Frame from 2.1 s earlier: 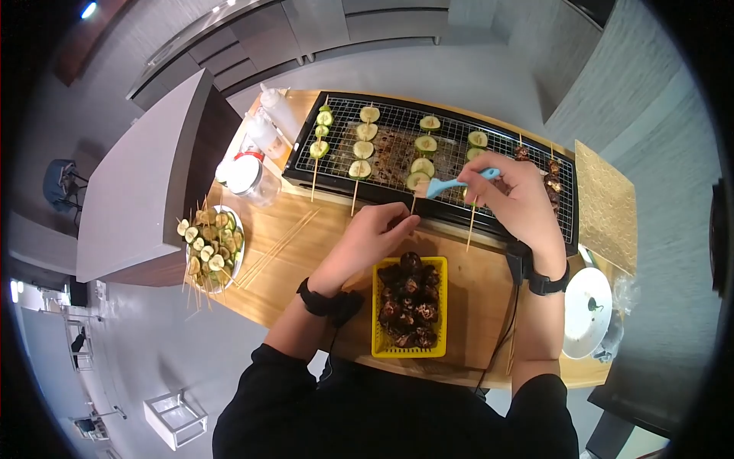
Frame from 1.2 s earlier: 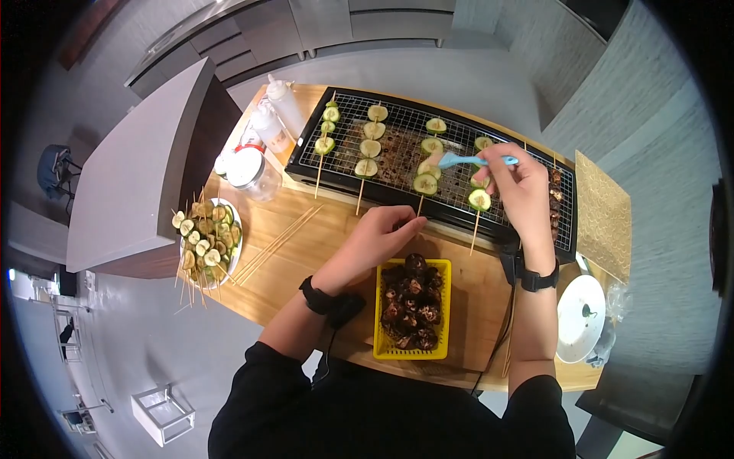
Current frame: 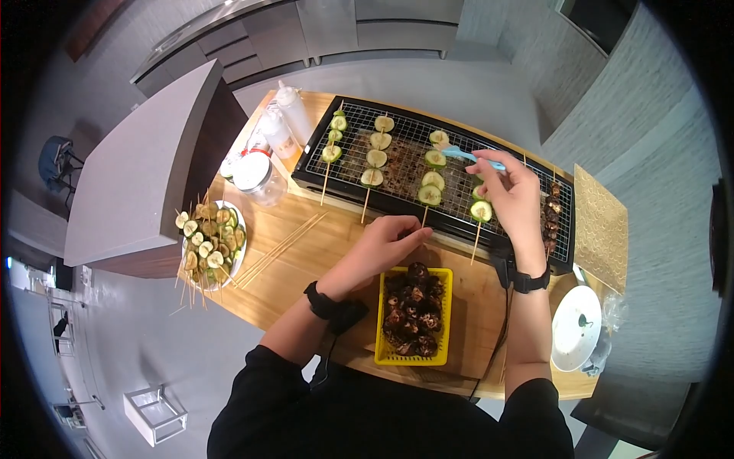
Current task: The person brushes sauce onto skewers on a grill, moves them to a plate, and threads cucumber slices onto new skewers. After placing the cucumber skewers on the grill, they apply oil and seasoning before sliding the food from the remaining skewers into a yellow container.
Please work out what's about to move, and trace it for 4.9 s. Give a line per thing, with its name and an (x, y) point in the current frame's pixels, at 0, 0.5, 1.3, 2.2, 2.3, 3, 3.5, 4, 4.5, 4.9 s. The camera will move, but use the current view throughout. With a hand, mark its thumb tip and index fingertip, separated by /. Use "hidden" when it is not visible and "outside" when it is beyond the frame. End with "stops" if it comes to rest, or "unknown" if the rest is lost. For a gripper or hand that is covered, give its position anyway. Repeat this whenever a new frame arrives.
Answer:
blue basting brush: (467, 155) (472, 174) (490, 173) (476, 164) (473, 169) (476, 155) (476, 163) (471, 178) (506, 166) (545, 192)
left hand: (429, 231)/(417, 249) (429, 229)/(421, 248) (428, 225)/(431, 248) (428, 228)/(428, 250) (428, 228)/(428, 250) (429, 228)/(427, 249) (428, 228)/(427, 249) (429, 229)/(428, 250) (431, 234)/(429, 253) (437, 266)/(436, 262)
right hand: (481, 165)/(476, 155) (493, 169)/(485, 169) (513, 167)/(504, 168) (498, 166)/(488, 167) (495, 166)/(485, 166) (491, 160)/(485, 154) (494, 161)/(487, 160) (495, 169)/(486, 171) (531, 158)/(523, 163) (557, 163)/(556, 181)

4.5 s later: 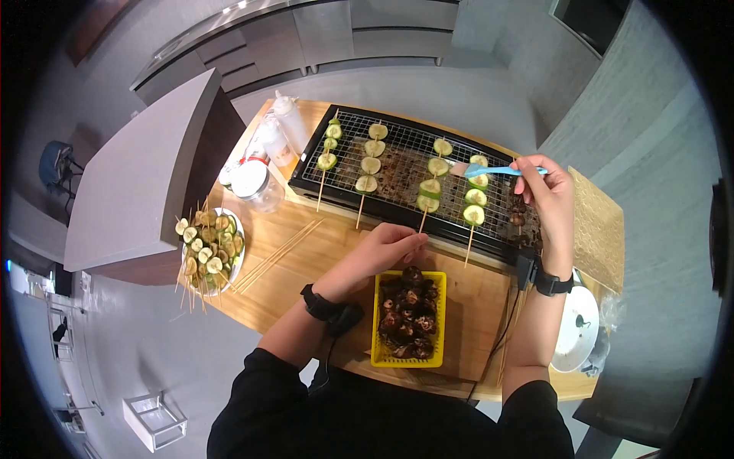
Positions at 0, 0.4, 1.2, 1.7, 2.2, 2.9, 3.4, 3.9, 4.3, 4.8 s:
blue basting brush: (497, 170) (535, 194) (535, 200) (517, 208) (516, 191) (513, 167) (520, 180) (538, 184) stops
cucumber slice skewer: (477, 193) (477, 193) (479, 194) (477, 194) (478, 194) (476, 192) (477, 191) (483, 193) (503, 201) (493, 190)
left hand: (424, 238)/(423, 257) (431, 269)/(429, 266) (483, 272)/(477, 264) (485, 270)/(474, 265) (486, 270)/(473, 264) (482, 261)/(474, 258) (484, 254)/(482, 257) (491, 248)/(492, 252) (490, 242)/(491, 246) (485, 236)/(487, 241)
right hand: (521, 161)/(513, 166) (547, 165)/(546, 183) (535, 188)/(535, 195) (520, 195)/(518, 199) (522, 178)/(519, 181) (516, 162)/(513, 161) (528, 172)/(524, 174) (545, 175)/(539, 175) stops

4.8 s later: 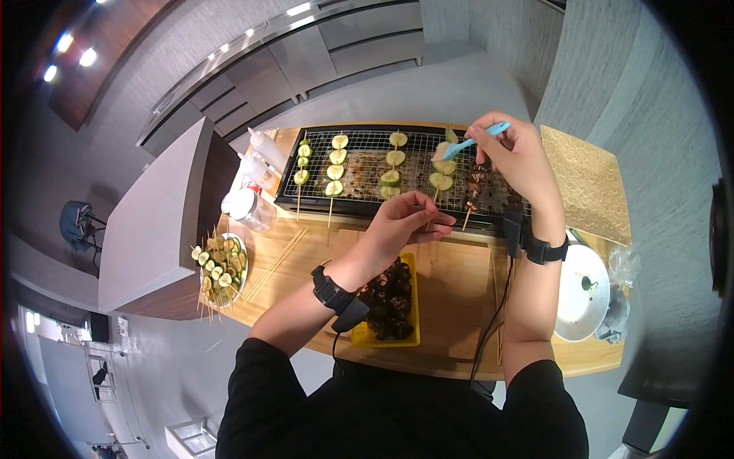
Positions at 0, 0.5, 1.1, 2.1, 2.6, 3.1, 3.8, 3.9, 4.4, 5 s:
blue basting brush: (470, 142) (467, 160) (469, 161) (467, 147) (465, 136) (486, 131) (531, 165) (531, 165) (545, 166) (542, 165)
left hand: (431, 208)/(434, 211) (446, 222)/(454, 222) (447, 222)/(459, 221) (449, 225)/(462, 222) (448, 225)/(462, 222) (442, 228)/(457, 228) (454, 257)/(459, 243) (454, 254)/(457, 244) (451, 224)/(449, 217) (447, 230)/(439, 214)
right hand: (473, 131)/(471, 136) (469, 150)/(468, 156) (470, 145)/(471, 154) (469, 132)/(468, 138) (471, 132)/(467, 133) (494, 121)/(490, 125) (544, 156)/(538, 161) (545, 156)/(538, 160) (559, 158)/(552, 161) (556, 156)/(548, 161)

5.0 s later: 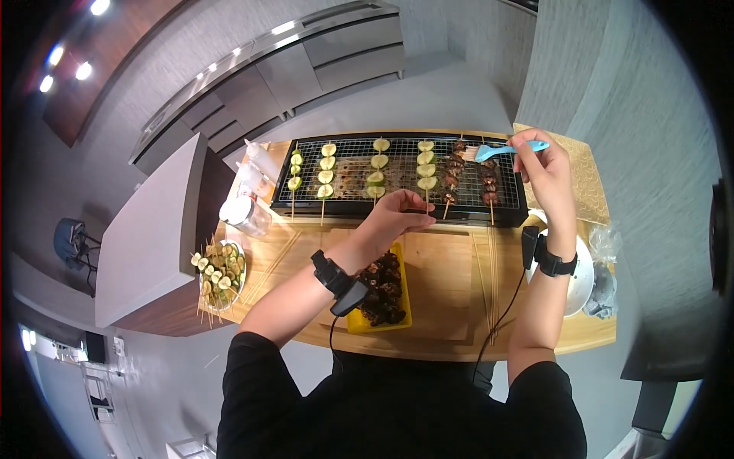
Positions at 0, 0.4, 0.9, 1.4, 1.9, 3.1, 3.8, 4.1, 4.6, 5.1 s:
blue basting brush: (505, 149) (501, 151) (488, 167) (477, 169) (484, 155) (490, 148) (503, 144) (507, 144) (507, 158) (497, 168)
left hand: (428, 217)/(420, 204) (424, 219)/(417, 208) (432, 231)/(427, 234) (455, 227)/(454, 222) (458, 219)/(455, 216) (457, 203)/(463, 200) (464, 203)/(463, 200) (466, 205)/(465, 204) (471, 207)/(474, 207) (474, 210)/(477, 209)
right hand: (516, 140)/(511, 146) (512, 142)/(507, 146) (492, 154)/(492, 161) (480, 154)/(480, 162) (491, 143)/(488, 146) (499, 143)/(493, 145) (512, 139)/(507, 141) (517, 136)/(511, 140) (517, 142)/(513, 153) (505, 145)/(503, 163)

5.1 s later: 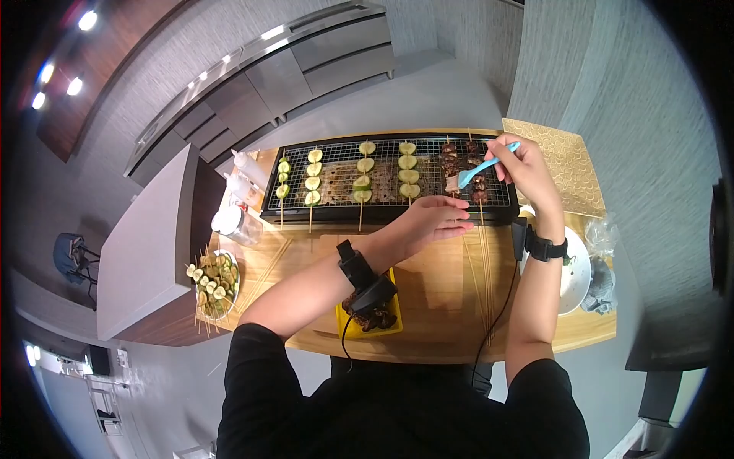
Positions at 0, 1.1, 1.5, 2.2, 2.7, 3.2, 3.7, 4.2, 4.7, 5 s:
blue basting brush: (483, 166) (478, 145) (475, 144) (519, 162) (509, 180) (511, 164) (503, 154) (515, 150) (528, 149) (529, 149)
left hand: (461, 211)/(465, 209) (462, 212)/(465, 210) (460, 212)/(464, 210) (480, 237)/(488, 232) (489, 214)/(495, 212) (490, 211)/(495, 212) (489, 209)/(495, 208) (488, 205)/(495, 201) (495, 210)/(502, 203) (496, 215)/(504, 209)
right hand: (490, 142)/(489, 160) (487, 132)/(485, 146) (484, 132)/(481, 142) (531, 144)/(528, 160) (514, 156)/(516, 172) (519, 144)/(518, 159) (512, 142)/(511, 150) (523, 139)/(520, 148) (540, 139)/(534, 146) (542, 137)/(536, 149)

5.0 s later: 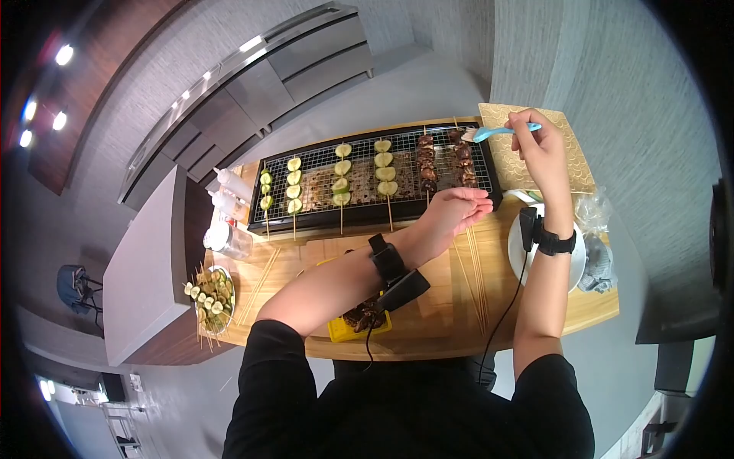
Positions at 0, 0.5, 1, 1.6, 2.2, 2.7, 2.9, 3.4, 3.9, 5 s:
blue basting brush: (501, 131) (496, 153) (490, 141) (479, 138) (487, 136) (491, 133) (456, 146) (385, 218) (522, 262) (490, 263)
left hand: (476, 203)/(484, 195) (475, 202)/(483, 199) (481, 210)/(484, 206) (483, 211)/(484, 209) (461, 238)/(473, 237) (280, 214)/(288, 216) (273, 219)/(280, 228) (300, 226)/(304, 238) (294, 225)/(301, 235) (293, 226)/(302, 234)
right hand: (513, 117)/(509, 130) (505, 123)/(506, 148) (499, 118)/(498, 139) (490, 128)/(487, 132) (496, 120)/(495, 133) (508, 115)/(502, 130) (488, 133)/(477, 142) (425, 226)/(414, 218) (535, 283)/(534, 265) (497, 303)/(508, 290)

